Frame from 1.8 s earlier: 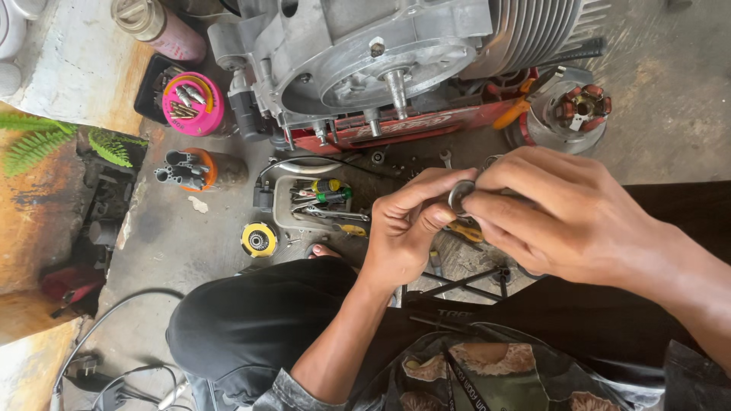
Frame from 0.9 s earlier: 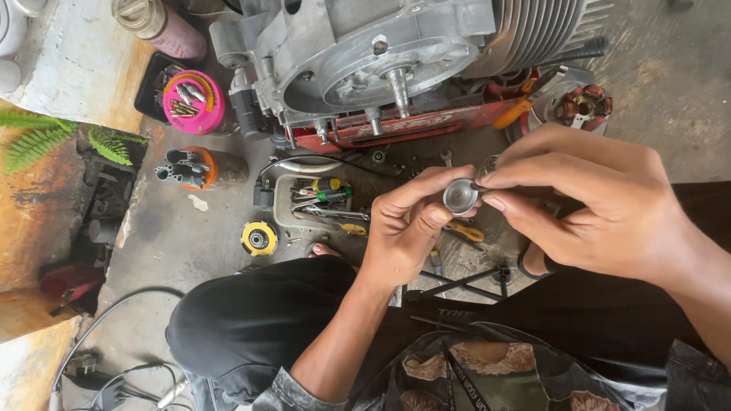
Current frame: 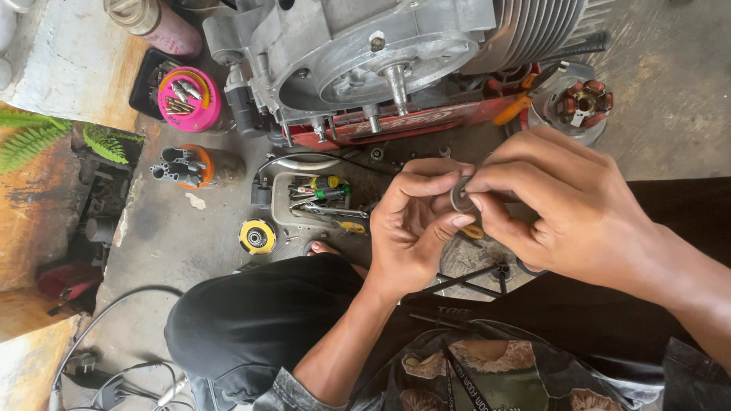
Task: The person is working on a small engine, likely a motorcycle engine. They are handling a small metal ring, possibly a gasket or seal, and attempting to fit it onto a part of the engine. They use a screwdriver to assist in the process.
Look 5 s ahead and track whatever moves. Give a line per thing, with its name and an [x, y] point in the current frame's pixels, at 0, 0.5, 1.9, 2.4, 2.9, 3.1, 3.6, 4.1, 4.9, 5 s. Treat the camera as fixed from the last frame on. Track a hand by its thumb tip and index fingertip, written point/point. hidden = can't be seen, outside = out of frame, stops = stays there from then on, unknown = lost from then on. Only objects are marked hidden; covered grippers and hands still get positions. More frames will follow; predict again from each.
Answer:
small round metal cap: [461, 195] [465, 199] [463, 197] [465, 197] [470, 201] stops
left hand: [463, 217]/[452, 185] [465, 217]/[454, 191] [466, 219]/[456, 185] [460, 220]/[454, 182] [467, 220]/[461, 191] stops
right hand: [474, 190]/[477, 187] [481, 184]/[480, 190] [471, 203]/[474, 206] [494, 200]/[492, 181] [484, 202]/[485, 190] [482, 204]/[490, 191] [488, 206]/[492, 199] [480, 202]/[491, 195] [474, 199]/[483, 192] [474, 198]/[485, 193]

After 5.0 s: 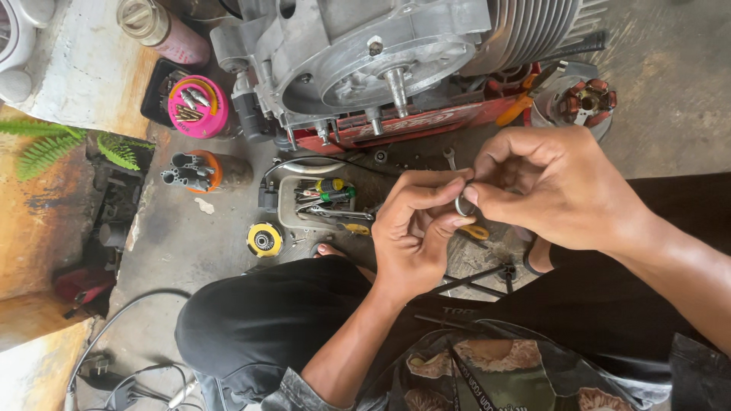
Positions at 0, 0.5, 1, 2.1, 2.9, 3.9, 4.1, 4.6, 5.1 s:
small round metal cap: [466, 202] [463, 200] [465, 200] [464, 199] [468, 201] [470, 218] [472, 214] [463, 206] [463, 194]
left hand: [461, 214]/[459, 192] [457, 214]/[454, 189] [462, 216]/[456, 190] [460, 210]/[458, 187] [456, 215]/[466, 180] [457, 209]/[478, 221] [456, 214]/[488, 220] [445, 211]/[479, 200] [450, 206]/[459, 178]
right hand: [468, 196]/[479, 191] [465, 196]/[476, 186] [468, 195]/[480, 190] [470, 195]/[478, 192] [474, 192]/[487, 195] [474, 212]/[484, 212] [489, 210]/[496, 202] [484, 215]/[485, 206] [472, 192]/[478, 187]

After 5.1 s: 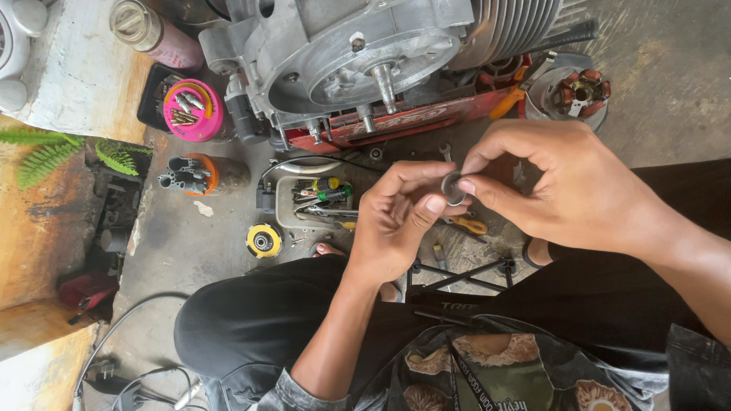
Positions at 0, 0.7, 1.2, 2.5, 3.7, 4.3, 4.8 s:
left hand: [441, 201]/[449, 173] [453, 202]/[448, 174] [450, 202]/[456, 185] [448, 210]/[448, 172] [441, 208]/[435, 176] [437, 220]/[451, 188] [443, 218]/[438, 183]
right hand: [463, 186]/[469, 181] [461, 185]/[470, 180] [461, 185]/[471, 190] [467, 182]/[470, 168] [451, 178]/[451, 175] [472, 177]/[474, 165] [466, 184]/[460, 181]

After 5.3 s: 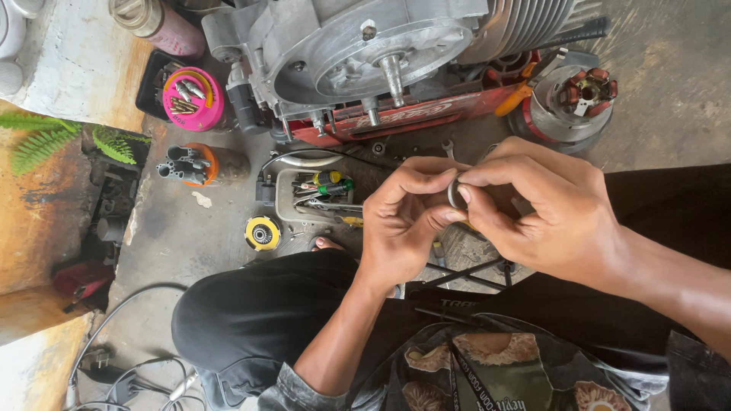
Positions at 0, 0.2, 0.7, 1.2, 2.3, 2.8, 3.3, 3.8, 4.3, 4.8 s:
right hand: [465, 184]/[470, 181] [465, 189]/[466, 180] [464, 181]/[468, 181] [465, 184]/[470, 184] [465, 184]/[465, 187] [466, 183]/[472, 180] [460, 193]/[460, 193] [465, 184]/[477, 187] [463, 186]/[466, 186] [468, 184]/[482, 190]

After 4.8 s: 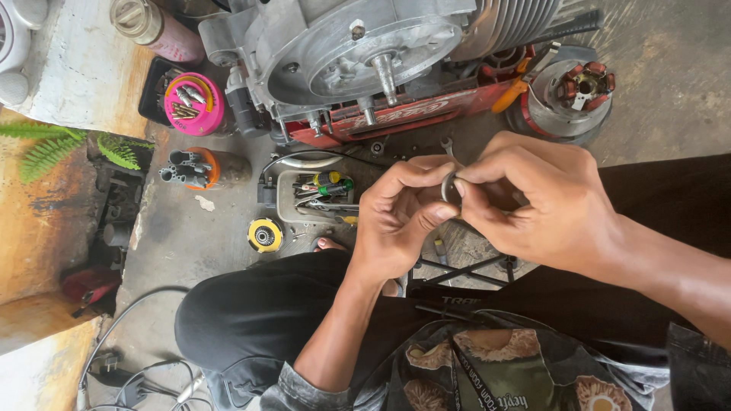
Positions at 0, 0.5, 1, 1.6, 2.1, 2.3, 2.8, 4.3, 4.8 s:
small round metal cap: [450, 187] [447, 196] [450, 203] [445, 194] [447, 189] [447, 182] stops
left hand: [448, 212]/[445, 177] [439, 215]/[445, 193] [427, 220]/[456, 189] [435, 216]/[446, 175] [449, 210]/[442, 176] [439, 201]/[440, 174] stops
right hand: [458, 179]/[472, 185] [451, 194]/[457, 199] [501, 189]/[491, 179] [471, 188]/[473, 172] [458, 183]/[458, 174] [459, 177]/[456, 168] [447, 177]/[447, 177] [456, 170]/[458, 176] [456, 173]/[458, 179]

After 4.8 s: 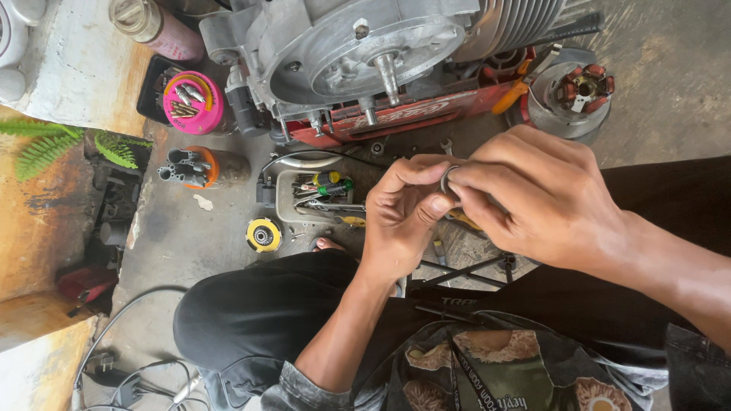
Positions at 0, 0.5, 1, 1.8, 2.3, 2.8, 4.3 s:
left hand: [447, 200]/[442, 175] [445, 200]/[442, 176] [444, 198]/[442, 174] [448, 204]/[441, 179] [445, 203]/[443, 178] [445, 201]/[442, 177] [444, 195]/[448, 160]

